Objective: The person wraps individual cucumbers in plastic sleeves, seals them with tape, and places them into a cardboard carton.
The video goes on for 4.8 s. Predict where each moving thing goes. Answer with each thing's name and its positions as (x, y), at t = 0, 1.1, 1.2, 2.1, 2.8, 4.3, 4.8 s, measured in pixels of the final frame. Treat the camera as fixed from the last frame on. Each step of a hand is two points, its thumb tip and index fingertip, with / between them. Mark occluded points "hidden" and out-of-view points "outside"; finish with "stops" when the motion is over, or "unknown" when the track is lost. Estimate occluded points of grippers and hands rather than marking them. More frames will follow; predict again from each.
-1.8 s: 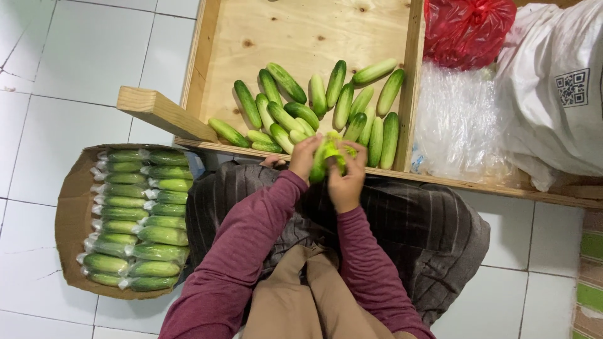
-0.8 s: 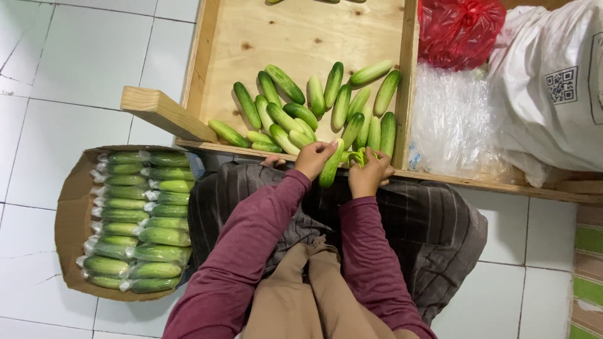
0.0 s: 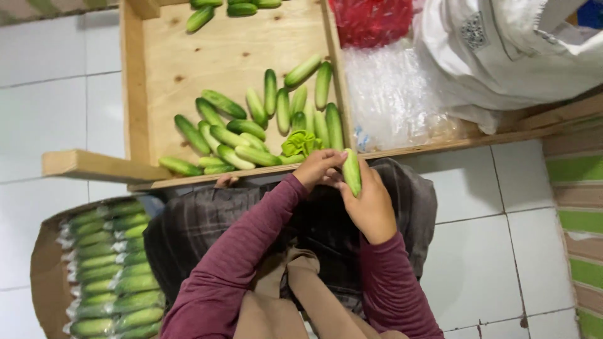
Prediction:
pale green cucumber: (351, 172) (394, 145) (394, 144) (392, 156) (309, 168) (291, 173) (299, 166)
clear plastic sleeve: hidden hidden hidden (331, 93) (277, 164) (255, 168) (265, 171)
left hand: (347, 155)/(347, 161) (372, 117)/(365, 115) (371, 116)/(369, 110) (321, 149)/(315, 141) (278, 170)/(274, 152) (256, 171)/(251, 167) (252, 176)/(257, 172)
right hand: (337, 183)/(355, 154) (386, 153)/(401, 131) (386, 152)/(401, 129) (383, 166)/(398, 143) (287, 178)/(298, 164) (294, 192)/(298, 162) (300, 179)/(302, 155)

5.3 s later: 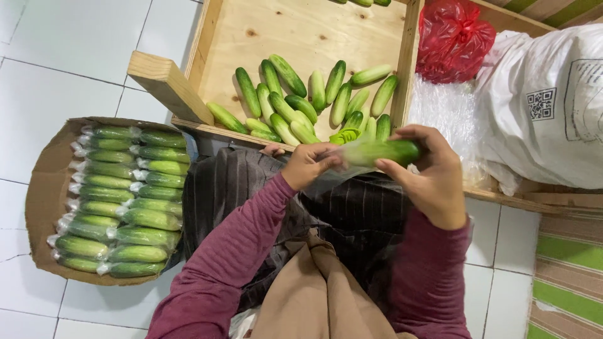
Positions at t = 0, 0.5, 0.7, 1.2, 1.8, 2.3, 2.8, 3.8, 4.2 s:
pale green cucumber: (382, 153) (338, 151) (329, 148) (322, 159) (321, 152) (316, 155) (326, 169) (324, 151) (322, 149)
clear plastic sleeve: (347, 160) (333, 180) (331, 175) (331, 169) (326, 115) (330, 125) (351, 142) (335, 118) (329, 116)
left hand: (345, 161)/(349, 156) (344, 169)/(340, 155) (344, 161)/(339, 147) (344, 158)/(343, 151) (336, 152)/(323, 136) (333, 149)/(327, 144) (345, 165)/(341, 155) (340, 137)/(334, 140) (332, 126)/(328, 134)
right hand: (379, 160)/(401, 129) (330, 154)/(344, 127) (330, 162)/(363, 113) (346, 147)/(340, 153) (337, 162)/(344, 148) (333, 160)/(338, 145) (389, 100)/(391, 98) (350, 147)/(348, 143) (334, 152)/(337, 142)

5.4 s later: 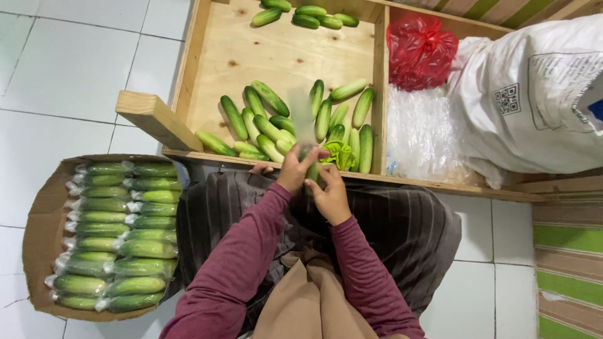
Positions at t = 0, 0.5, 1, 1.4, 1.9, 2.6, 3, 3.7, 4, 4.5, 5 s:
pale green cucumber: (312, 167) (301, 192) (294, 208) (308, 198) (327, 186) hidden hidden (316, 182) stops
clear plastic sleeve: (305, 137) (308, 159) (317, 170) (335, 166) (326, 175) (305, 158) (305, 157) (319, 170) (321, 170) (322, 174) (319, 175)
left hand: (321, 148)/(320, 145) (310, 157)/(313, 142) (331, 174)/(332, 160) (333, 174)/(329, 172) (325, 165)/(324, 163) (307, 151)/(303, 152) (308, 158)/(306, 156) (326, 171)/(321, 162) (325, 170)/(321, 165) (322, 166)/(320, 161) (313, 157)/(312, 151)
right hand: (306, 181)/(309, 167) (323, 166)/(326, 145) (318, 161)/(318, 158) (352, 156)/(348, 152) (343, 149)/(346, 142) (309, 170)/(311, 159) (309, 164)/(307, 164) (325, 161)/(325, 159) (327, 159)/(320, 152) (325, 159)/(320, 152) (319, 157)/(318, 149)

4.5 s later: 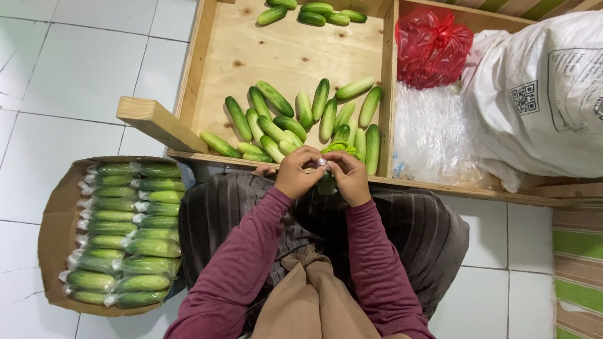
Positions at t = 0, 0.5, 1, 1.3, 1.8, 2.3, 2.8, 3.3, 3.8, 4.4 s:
pale green cucumber: (326, 183) (323, 184) (322, 187) (328, 188) (327, 189) (328, 176) (319, 167) (324, 164) (215, 172) (157, 229)
clear plastic sleeve: (325, 176) (322, 178) (322, 181) (328, 182) (328, 183) (327, 171) (317, 162) (321, 159) (210, 168) (152, 228)
left hand: (326, 168)/(323, 163) (317, 158)/(315, 152) (322, 156)/(322, 149) (328, 162)/(328, 154) (335, 172)/(335, 151) (323, 150)/(317, 135) (311, 141)/(301, 133) (304, 151)/(295, 139) (144, 240)/(147, 237) (162, 260)/(145, 255)
right hand: (328, 161)/(323, 153) (323, 159)/(321, 151) (326, 158)/(326, 150) (331, 157)/(330, 155) (339, 152)/(338, 152) (342, 150)/(321, 156) (317, 174)/(318, 157) (323, 170)/(330, 158) (215, 183)/(216, 172) (155, 233)/(156, 223)

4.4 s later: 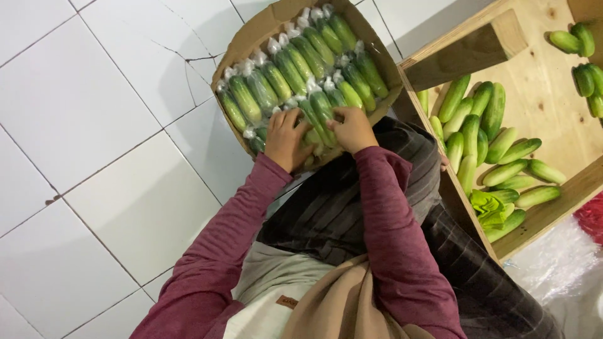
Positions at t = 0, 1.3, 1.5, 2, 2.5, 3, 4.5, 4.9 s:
pale green cucumber: (323, 115) (331, 116) (337, 129) stops
lime green cloth: (490, 208) (490, 208) (490, 208) (490, 208) (489, 221) (502, 236) (511, 232) (511, 231)
clear plastic sleeve: (320, 109) (329, 111) (335, 125) stops
left hand: (312, 145)/(307, 128) (317, 138)/(316, 132) (350, 138)/(350, 133) (484, 203)/(493, 190) (479, 215)/(489, 198) (486, 233)/(485, 229) (494, 134)/(487, 119) (481, 150)/(481, 138)
right hand: (328, 120)/(331, 111) (330, 129)/(341, 115) (382, 141)/(391, 120) (485, 238)/(495, 230) (478, 238)/(482, 233) (495, 236)/(514, 231) (504, 230)/(519, 228) (506, 227)/(522, 226)

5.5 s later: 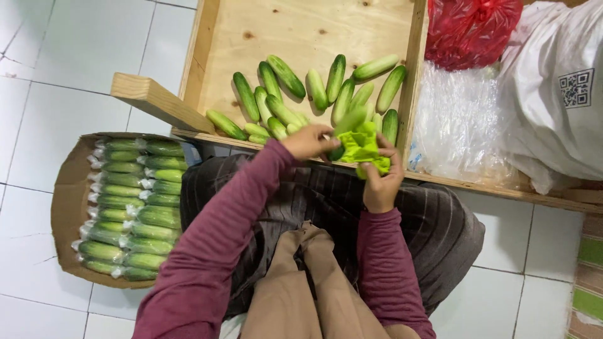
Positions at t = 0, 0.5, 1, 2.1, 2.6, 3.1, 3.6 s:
lime green cloth: (363, 151) (324, 174) (334, 164) (327, 174) (336, 162) (359, 152) (325, 174)
dark-tipped green cucumber: (346, 130) (331, 146) (334, 153) (330, 150) (333, 167) (342, 180) (329, 154)
left hand: (338, 141)/(337, 136) (319, 145)/(326, 143) (326, 148)/(328, 153) (321, 145)/(329, 146) (327, 148)/(331, 152) (342, 162)/(347, 154) (320, 146)/(327, 136)
right hand: (365, 160)/(378, 156) (321, 178)/(323, 156) (333, 167)/(335, 149) (325, 178)/(324, 158) (338, 168)/(345, 146) (364, 157)/(371, 139) (323, 181)/(320, 164)

